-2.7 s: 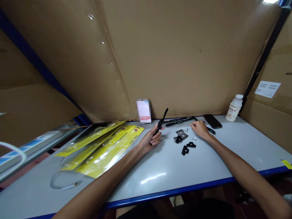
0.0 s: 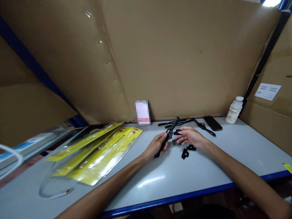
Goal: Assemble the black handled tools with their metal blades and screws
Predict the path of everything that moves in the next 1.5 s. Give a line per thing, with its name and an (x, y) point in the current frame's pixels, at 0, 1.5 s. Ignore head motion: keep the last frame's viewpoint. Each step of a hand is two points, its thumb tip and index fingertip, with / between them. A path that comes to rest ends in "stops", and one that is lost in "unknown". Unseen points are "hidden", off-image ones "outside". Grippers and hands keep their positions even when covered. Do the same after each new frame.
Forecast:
small black cover plate: (177, 132) (185, 127)
right hand: (178, 132)/(180, 132) (186, 128)/(188, 128)

